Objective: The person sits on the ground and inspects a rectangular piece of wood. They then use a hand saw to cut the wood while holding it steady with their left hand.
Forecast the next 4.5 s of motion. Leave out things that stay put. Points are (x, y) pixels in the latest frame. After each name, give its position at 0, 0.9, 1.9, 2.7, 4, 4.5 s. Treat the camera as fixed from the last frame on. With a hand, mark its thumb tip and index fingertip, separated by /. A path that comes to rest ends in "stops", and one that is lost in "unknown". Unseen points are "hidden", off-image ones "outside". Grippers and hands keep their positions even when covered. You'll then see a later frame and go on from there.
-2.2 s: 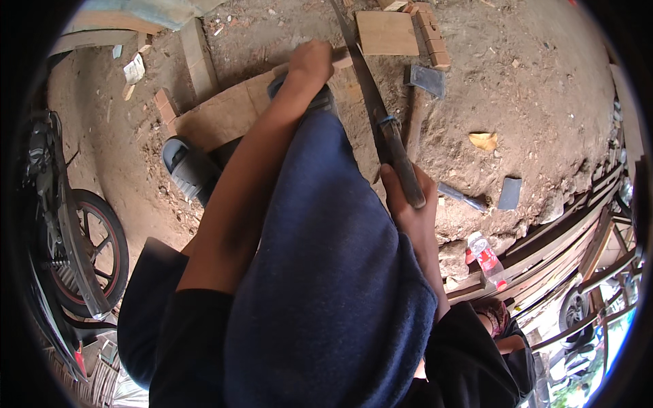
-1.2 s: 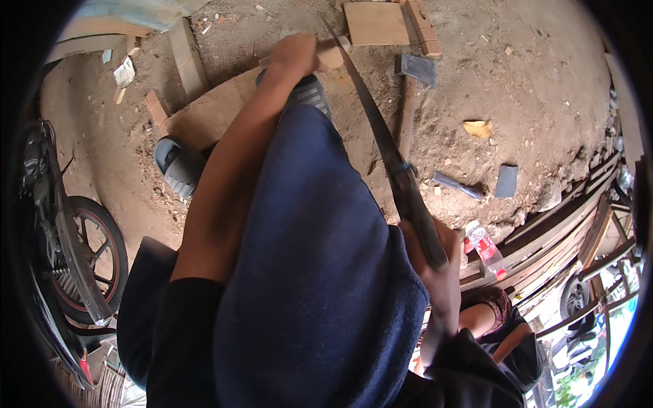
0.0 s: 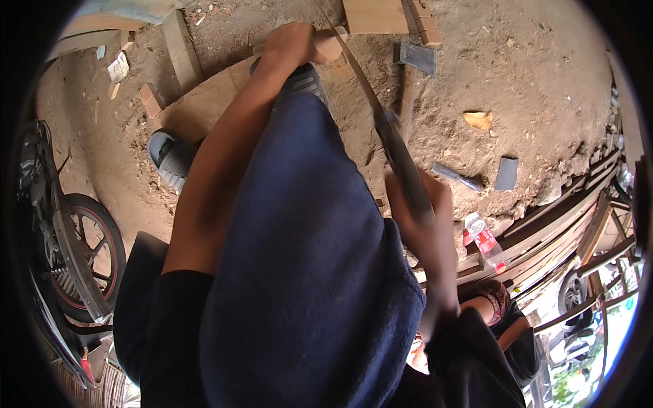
hand saw with dark wooden handle: (377, 108) (369, 101) (353, 63) (365, 95) (380, 87) (379, 129)
left hand: (322, 62)/(304, 41) (321, 64)/(304, 40) (320, 57)/(305, 38) (320, 55)/(305, 32) (312, 43)/(305, 31) (308, 41)/(304, 31)
right hand: (388, 176)/(392, 182) (381, 168)/(386, 181) (368, 130)/(371, 142) (377, 149)/(377, 155) (400, 156)/(396, 155) (387, 191)/(387, 199)

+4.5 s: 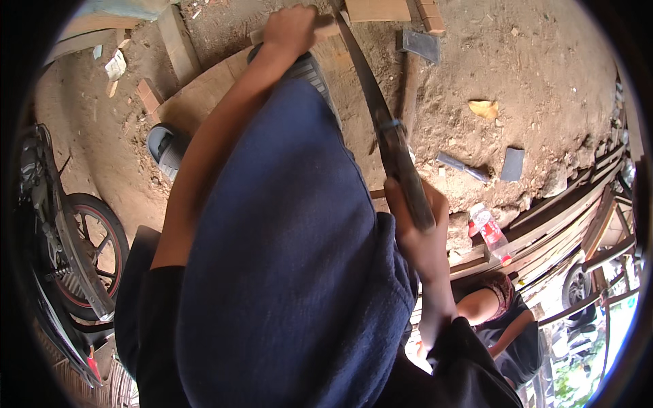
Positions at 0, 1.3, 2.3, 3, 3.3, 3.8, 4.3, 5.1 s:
hand saw with dark wooden handle: (382, 114) (348, 53) (367, 104) (388, 147) (378, 123) (389, 154) (374, 115) (372, 119)
small rectangular wood piece: (313, 29) (326, 47) (320, 46) (321, 49) (320, 47) (321, 44) (311, 42) (321, 44)
left hand: (306, 28)/(301, 18) (323, 62)/(310, 43) (304, 38)/(286, 39) (306, 36)/(287, 39) (305, 34)/(286, 38) (303, 28)/(286, 32) (292, 29)/(282, 34) (323, 55)/(302, 32)
right hand: (391, 179)/(391, 188) (358, 102)/(359, 109) (377, 158)/(378, 167) (401, 210)/(399, 212) (396, 189)/(398, 199) (398, 215)/(396, 209) (397, 191)/(395, 197) (386, 193)/(387, 199)

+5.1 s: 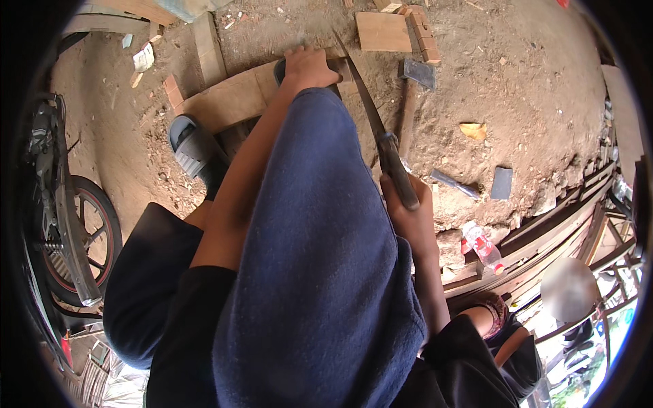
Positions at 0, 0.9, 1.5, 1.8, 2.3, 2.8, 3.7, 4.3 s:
hand saw with dark wooden handle: (379, 128) (385, 134) (392, 165) (393, 167) (377, 117) (377, 140) (372, 104) (377, 138)
small rectangular wood piece: (337, 69) (348, 75) (349, 73) (351, 74) (348, 71) (341, 73) (346, 73) (346, 74)
left hand: (337, 79)/(321, 58) (337, 89)/(330, 64) (341, 83)/(334, 73) stops
right hand: (388, 189)/(388, 198) (391, 183)/(390, 196) (394, 214)/(393, 219) (395, 214)/(394, 221) (384, 175)/(383, 179) (382, 182)/(380, 185) (375, 150)/(377, 158) (374, 172)/(374, 180)

